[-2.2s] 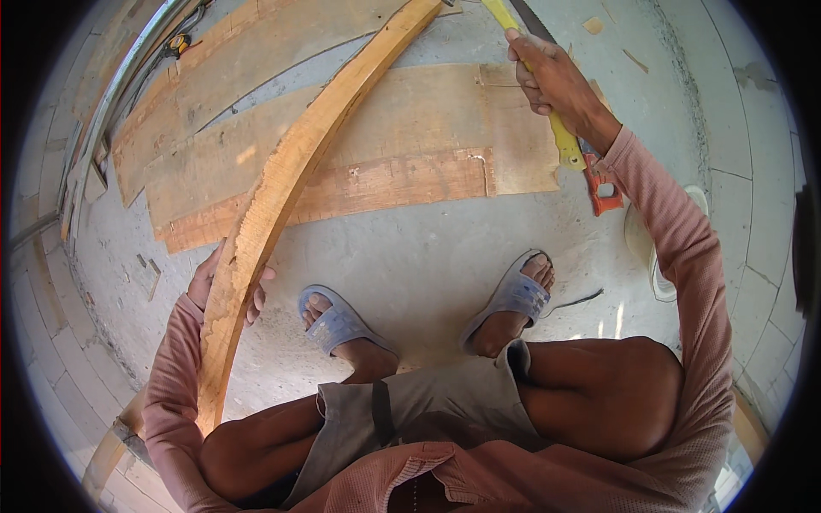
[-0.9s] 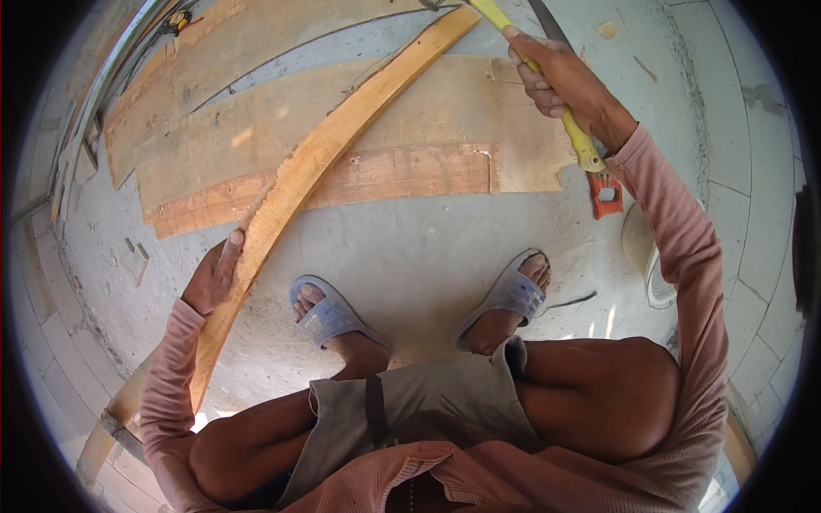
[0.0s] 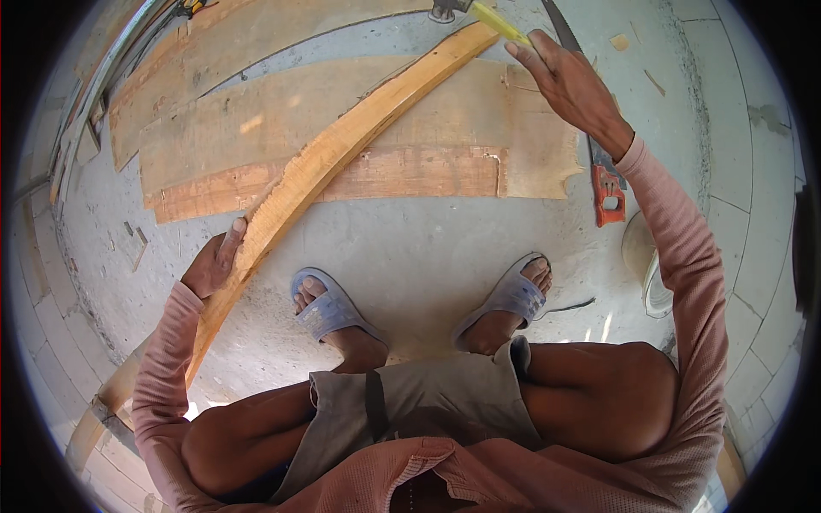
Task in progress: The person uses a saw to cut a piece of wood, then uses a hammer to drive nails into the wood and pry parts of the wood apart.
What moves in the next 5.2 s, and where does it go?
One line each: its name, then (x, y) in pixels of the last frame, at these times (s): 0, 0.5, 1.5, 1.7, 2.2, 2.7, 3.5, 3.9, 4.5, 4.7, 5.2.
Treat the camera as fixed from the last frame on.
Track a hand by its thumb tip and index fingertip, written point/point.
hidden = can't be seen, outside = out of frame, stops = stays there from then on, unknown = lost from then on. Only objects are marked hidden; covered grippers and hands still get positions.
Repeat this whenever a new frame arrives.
long wooden beam: (305, 177) (282, 204) (325, 101) (312, 101) (347, 93) stops
yellow-handled claw hammer: (523, 45) (515, 39) (489, 102) (476, 99) (354, 58) (352, 93) (383, 92) (596, 234) (439, 328) (429, 337) (463, 352)
left hand: (238, 222)/(243, 239) (241, 216)/(245, 239) (300, 100)/(282, 110) (276, 105)/(264, 79) (284, 139)/(257, 99) (286, 142)/(258, 105) (271, 142)/(252, 105) (278, 145)/(252, 109) (271, 139)/(247, 93) (252, 119)/(237, 77) (254, 142)/(269, 89)
right hand: (511, 52)/(529, 56) (510, 58)/(529, 69) (490, 110)/(511, 138) (474, 114)/(495, 135) (353, 92)/(379, 80) (360, 100)/(376, 82) (381, 112)/(413, 114) (571, 217)/(574, 233) (441, 344)/(443, 347) (434, 358)/(441, 350) (478, 359)/(496, 350)

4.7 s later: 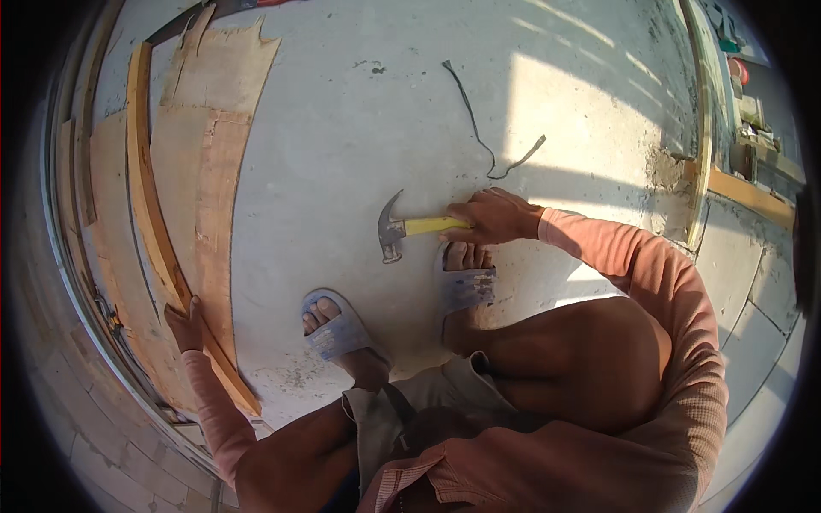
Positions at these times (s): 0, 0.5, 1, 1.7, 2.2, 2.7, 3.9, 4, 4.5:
long wooden beam: (154, 244) (154, 244) (154, 244) (161, 250) (193, 242) (276, 244) (291, 232) stops
yellow-handled claw hammer: (436, 224) (476, 194) (483, 192) stops
wide plywood sheet with reddish strip: (190, 218) (190, 218) (190, 218) (190, 218) (190, 218) (190, 218) (189, 227) (183, 223) (125, 264)
white plastic bucket with nails: outside outside outside outside (511, 14) stops
left hand: (193, 299)/(165, 300) (194, 308)/(165, 284) (201, 296)/(161, 283) (199, 307)/(171, 301) (231, 336)/(197, 320) (277, 331)/(243, 306) (231, 311)/(200, 279) (227, 314)/(199, 285) (88, 331)/(85, 321)
right hand: (445, 237)/(457, 219) (486, 182)/(487, 152) outside outside (567, 16)/outside (398, 135)/(367, 109) (416, 147)/(386, 123) (416, 146)/(386, 122) (390, 145)/(363, 120)

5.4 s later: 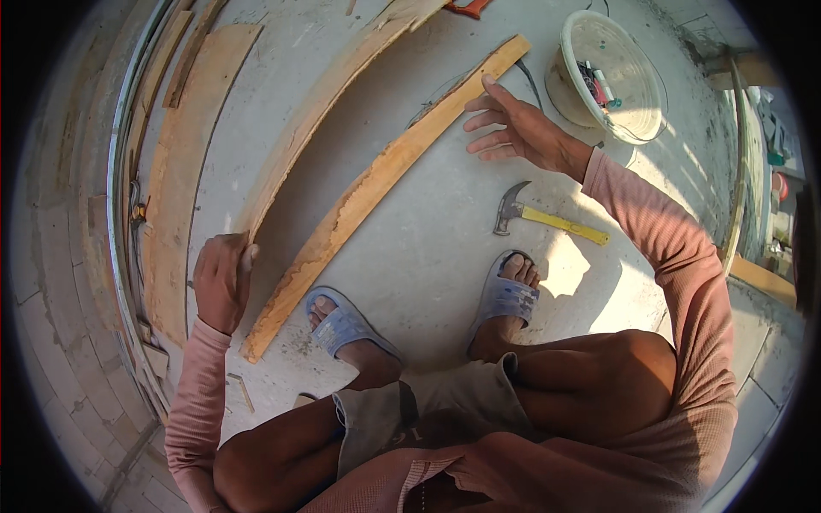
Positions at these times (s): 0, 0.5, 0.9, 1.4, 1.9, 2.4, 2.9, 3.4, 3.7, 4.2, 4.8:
wide plywood sheet with reddish strip: (293, 139) (336, 160) (337, 157) (352, 138) (358, 128) (342, 137) (336, 140) (342, 141) (341, 140) (324, 175) (293, 217)
left hand: (252, 251)/(244, 237) (260, 243)/(245, 222) (239, 222)/(228, 232) (247, 193)/(232, 199) (254, 191)/(239, 192) (244, 183)/(234, 185) (232, 203)/(221, 207) (247, 198)/(237, 202) (245, 194)/(234, 203) (224, 207)/(210, 199) (223, 346)/(233, 345)
right hand: (487, 78)/(469, 111) (450, 109)/(449, 116) (453, 112)/(451, 116) (483, 91)/(477, 98) (482, 90)/(477, 96) (459, 82)/(466, 93) (448, 89)/(451, 97) (457, 88)/(458, 99) (455, 89)/(464, 100) (464, 85)/(471, 92) (477, 76)/(493, 86)

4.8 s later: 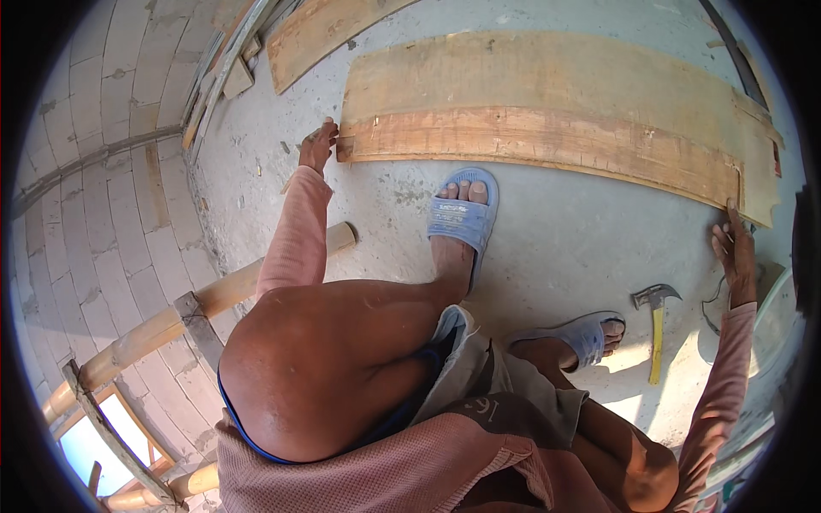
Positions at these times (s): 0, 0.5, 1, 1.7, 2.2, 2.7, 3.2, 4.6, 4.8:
wide plywood sheet with reddish strip: (532, 100) (546, 100) (546, 98) (555, 98) (612, 104) (619, 103) (626, 107) (612, 105) (611, 104)
left hand: (328, 118)/(334, 125) (342, 115)/(348, 114) (343, 115)/(354, 115) (327, 129)/(336, 131) (338, 124)/(338, 121) (338, 124)/(336, 121) (366, 108)/(334, 97) (532, 169)/(554, 122) (519, 158)/(550, 120)
right hand: (732, 202)/(729, 218) (732, 205)/(730, 222) (727, 204)/(724, 211) (722, 200)/(720, 207) (715, 193)/(713, 206) (724, 188)/(722, 200) (723, 188)/(723, 202) (698, 171)/(680, 180) (689, 176)/(682, 194)

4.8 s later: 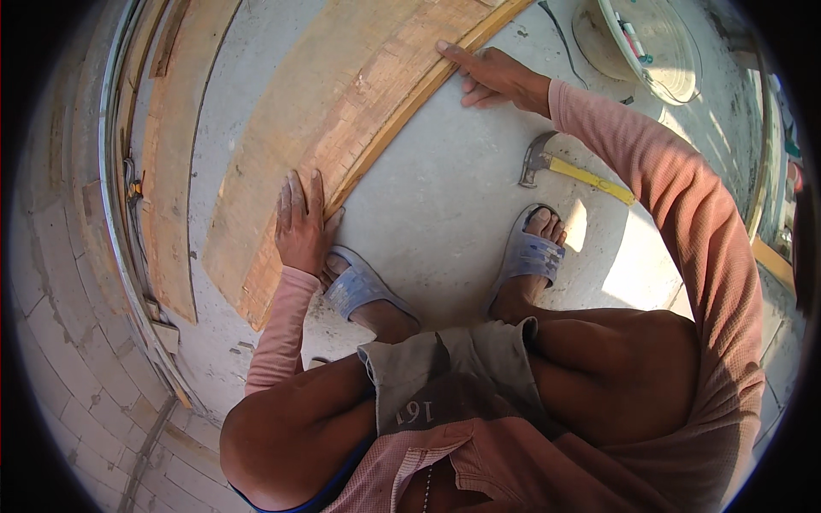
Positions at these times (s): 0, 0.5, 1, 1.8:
long wooden beam: (382, 139) (361, 132) (295, 106) (195, 89)
wide plywood sheet with reddish strip: (331, 105) (308, 105) (262, 105) (199, 130)
left hand: (337, 212)/(315, 171) (311, 210)/(295, 164) (252, 205)/(234, 151) (168, 165)/(159, 129)
right hand: (437, 58)/(462, 70) (430, 50)/(390, 42) (394, 10)/outside (258, 7)/(289, 10)

